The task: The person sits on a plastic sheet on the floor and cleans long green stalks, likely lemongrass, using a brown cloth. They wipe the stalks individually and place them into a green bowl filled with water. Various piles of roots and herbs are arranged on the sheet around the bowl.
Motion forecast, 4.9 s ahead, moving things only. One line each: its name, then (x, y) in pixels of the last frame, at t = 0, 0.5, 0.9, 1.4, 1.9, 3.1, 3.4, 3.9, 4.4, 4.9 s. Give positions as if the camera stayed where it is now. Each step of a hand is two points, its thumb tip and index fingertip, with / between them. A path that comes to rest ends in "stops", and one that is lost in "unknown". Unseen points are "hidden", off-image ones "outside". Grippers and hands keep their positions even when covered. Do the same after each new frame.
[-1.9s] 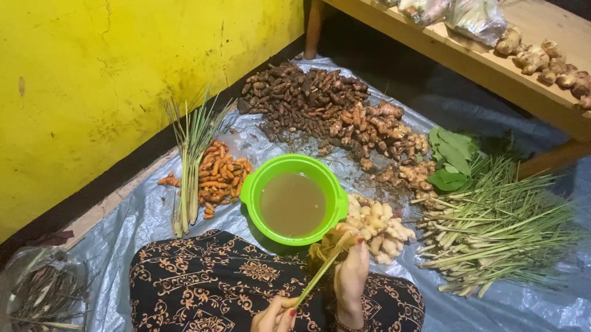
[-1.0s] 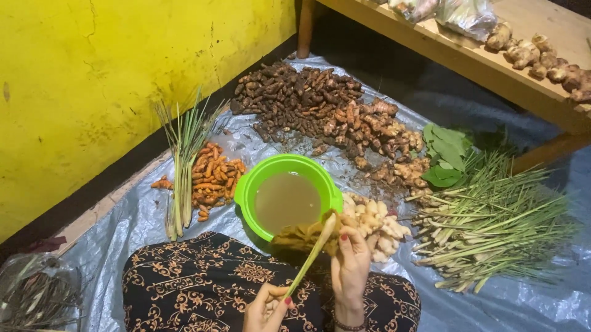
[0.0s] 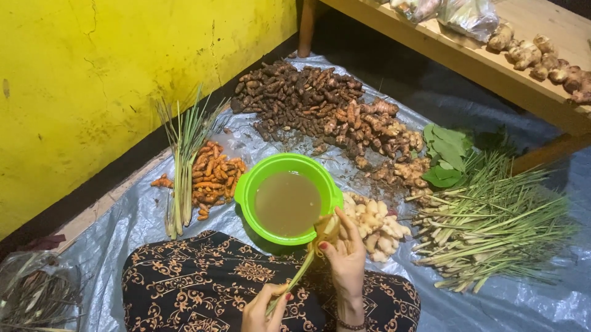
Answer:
brown cloth: (326, 232) (325, 258) (317, 242) (331, 257) (320, 253) (308, 244) (325, 255) (328, 247) (310, 234) (315, 252)
thick lemongrass stalk: (303, 268) (317, 277) (306, 270) (311, 272) (313, 272) (302, 269) (305, 268) (299, 267) (300, 267) (304, 271)
left hand: (286, 300)/(288, 292) (294, 307)/(297, 301) (287, 300)/(289, 294) (286, 300)/(290, 293) (285, 299)/(290, 287) (282, 294)/(284, 291) (283, 294)/(284, 290) (282, 292)/(281, 284) (285, 296)/(286, 292) (286, 297)/(286, 295)
right hand: (321, 242)/(338, 207) (350, 233)/(351, 231) (328, 237)/(339, 215) (353, 230)/(345, 224) (349, 233)/(345, 228) (332, 233)/(326, 223) (348, 232)/(331, 220) (357, 231)/(353, 208) (324, 243)/(347, 205) (342, 235)/(338, 224)

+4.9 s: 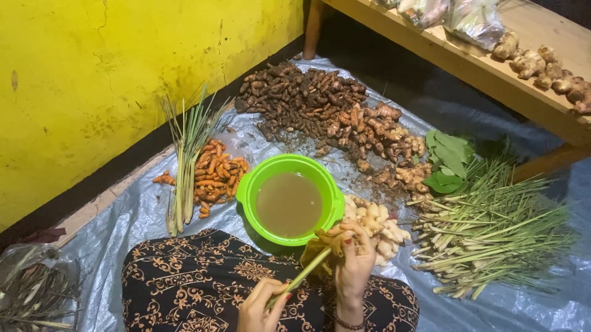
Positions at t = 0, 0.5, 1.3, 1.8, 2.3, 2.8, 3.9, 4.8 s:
brown cloth: (319, 253) (317, 245) (276, 260) (308, 251) (341, 245) (268, 273) (317, 252) (308, 256)
thick lemongrass stalk: (307, 271) (305, 266) (290, 247) (316, 264) (283, 219) (197, 251) (189, 172) hidden
left hand: (287, 297)/(288, 295) (286, 291)/(287, 287) (276, 278)/(284, 279) (294, 295)/(301, 298) (282, 317)/(285, 311) (236, 254)/(246, 244) (187, 195)/(184, 194) (297, 275)/(301, 268)
right hand: (346, 236)/(342, 225) (342, 233)/(344, 205) (282, 257)/(295, 216) (335, 236)/(347, 203) (375, 227)/(372, 217) (271, 256)/(282, 249) (315, 236)/(311, 228) (320, 237)/(316, 231)

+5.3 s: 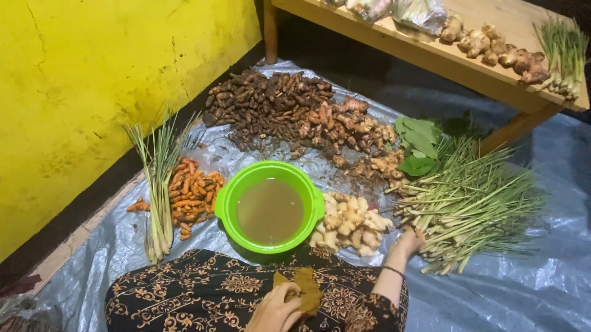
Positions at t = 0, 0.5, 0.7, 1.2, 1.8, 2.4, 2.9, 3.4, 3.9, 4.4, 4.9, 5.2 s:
brown cloth: (301, 290) (296, 287) (292, 285) (291, 288) (250, 262) (246, 267) (216, 265) (181, 275) (175, 274) (218, 274) (246, 271) (244, 276)
thin lemongrass stalk: hidden hidden hidden (431, 176) (322, 153) (246, 199) (182, 237) (161, 258) (166, 264) (241, 217) (226, 189) (234, 187)
left hand: (301, 313)/(303, 306) (288, 304)/(287, 299) (285, 301)/(283, 301) (280, 293)/(284, 288) (247, 262)/(249, 243) (249, 268)/(248, 248) (206, 255)/(213, 246) (164, 264)/(167, 254) (158, 266)/(160, 253) (216, 271)/(221, 249) (257, 274)/(250, 257) (251, 269)/(252, 254)
right hand: (409, 230)/(415, 226) (385, 192)/(391, 182) (385, 194)/(392, 180) (405, 188)/(410, 181) (293, 234)/(293, 219) (253, 277)/(250, 270) (243, 287)/(241, 281) (259, 284)/(255, 281) (272, 280)/(268, 279) (268, 266)/(261, 266) (260, 272)/(254, 265) (257, 274)/(250, 263)

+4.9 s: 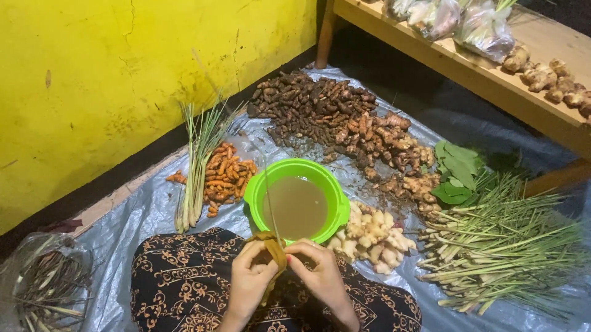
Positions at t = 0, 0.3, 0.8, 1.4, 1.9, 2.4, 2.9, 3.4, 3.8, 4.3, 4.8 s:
brown cloth: (270, 258) (268, 263) (263, 260) (258, 255) (250, 255) (233, 251) (191, 261) (216, 264) (235, 269) (245, 279) (256, 281)
thin lemongrass stalk: (265, 175) (273, 175) (256, 179) (246, 209) (241, 212) (214, 223) (181, 248) (228, 166) hidden hidden hidden
left hand: (280, 263)/(276, 245) (276, 257)/(278, 243) (268, 252)/(272, 243) (258, 255)/(262, 244) (245, 252)/(253, 240) (224, 243)/(233, 231) (173, 260)/(177, 248) (217, 292)/(210, 282) (255, 300)/(256, 287) (244, 284)/(248, 258) (251, 284)/(255, 259)
right hand: (286, 261)/(280, 253) (282, 262)/(278, 251) (273, 261)/(270, 253) (268, 266)/(268, 258) (263, 271)/(264, 264) (259, 277)/(258, 271) (267, 263)/(265, 262) (247, 205)/(244, 201) (286, 215)/(281, 207) (470, 281)/(472, 275) (455, 275)/(457, 278)

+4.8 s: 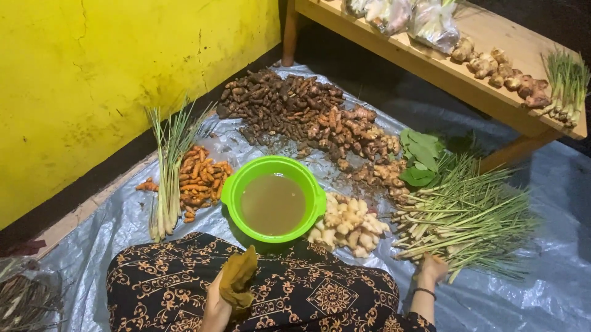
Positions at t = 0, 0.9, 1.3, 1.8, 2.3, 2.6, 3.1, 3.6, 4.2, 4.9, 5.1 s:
brown cloth: (238, 279) (242, 277) (242, 278) (241, 281) (236, 275) (246, 260) (278, 260) (264, 256) (276, 253) (269, 251) (274, 249)
long leafy lemongrass stalk: hidden hidden hidden hidden hidden (413, 200) (206, 194) (148, 246) (172, 178) (159, 217) (177, 205)
left hand: (234, 282)/(236, 257) (235, 284)/(242, 262) (236, 281)/(243, 263) (232, 282)/(239, 266) (231, 272)/(244, 256) (238, 255)/(255, 239) (280, 260)/(290, 245) (266, 258)/(269, 238) (284, 258)/(287, 240) (275, 259)/(275, 239) (283, 264)/(280, 240)
right hand: (426, 252)/(428, 255) (421, 239)/(426, 232) (417, 219)/(418, 213) (396, 205)/(399, 207) (391, 202)/(395, 200) (457, 208)/(451, 209) (336, 255)/(343, 247) (299, 264)/(305, 255) (297, 262)/(300, 251) (288, 266)/(295, 258) (283, 269)/(292, 266)

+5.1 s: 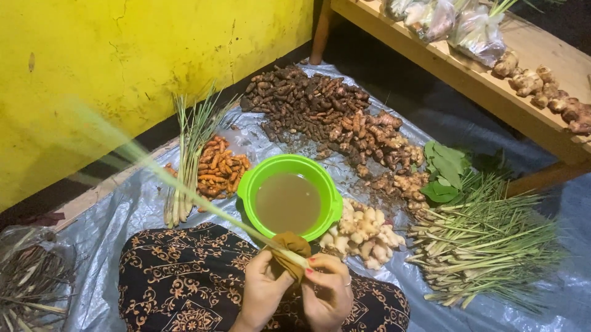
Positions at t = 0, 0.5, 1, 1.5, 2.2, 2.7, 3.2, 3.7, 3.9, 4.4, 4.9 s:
brown cloth: (290, 254) (267, 259) (227, 250) (277, 256) (309, 287) (309, 281) (299, 272) (308, 282) (308, 299) (307, 306) (304, 309)
long leafy lemongrass stalk: (199, 198) (204, 193) (178, 224) (204, 184) (396, 189) (403, 213) (407, 206) (412, 212) (408, 203) (364, 190) (428, 213)
left hand: (298, 270)/(297, 245) (260, 253)/(272, 247) (221, 238)/(225, 227) (276, 249)/(283, 238) (312, 275)/(316, 237) (291, 257)/(321, 248) (311, 267)/(316, 246) (320, 269)/(318, 282) (316, 268)/(312, 290) (307, 262)/(322, 275) (302, 279)/(309, 295)
right hand: (298, 276)/(308, 274) (280, 283)/(285, 282) (303, 278)/(309, 268) (298, 271)/(301, 265) (325, 249)/(315, 240) (354, 238)/(350, 236) (336, 237)/(329, 236) (346, 245)/(340, 246) (349, 241)/(343, 242) (332, 236)/(328, 242) (398, 226)/(390, 223)

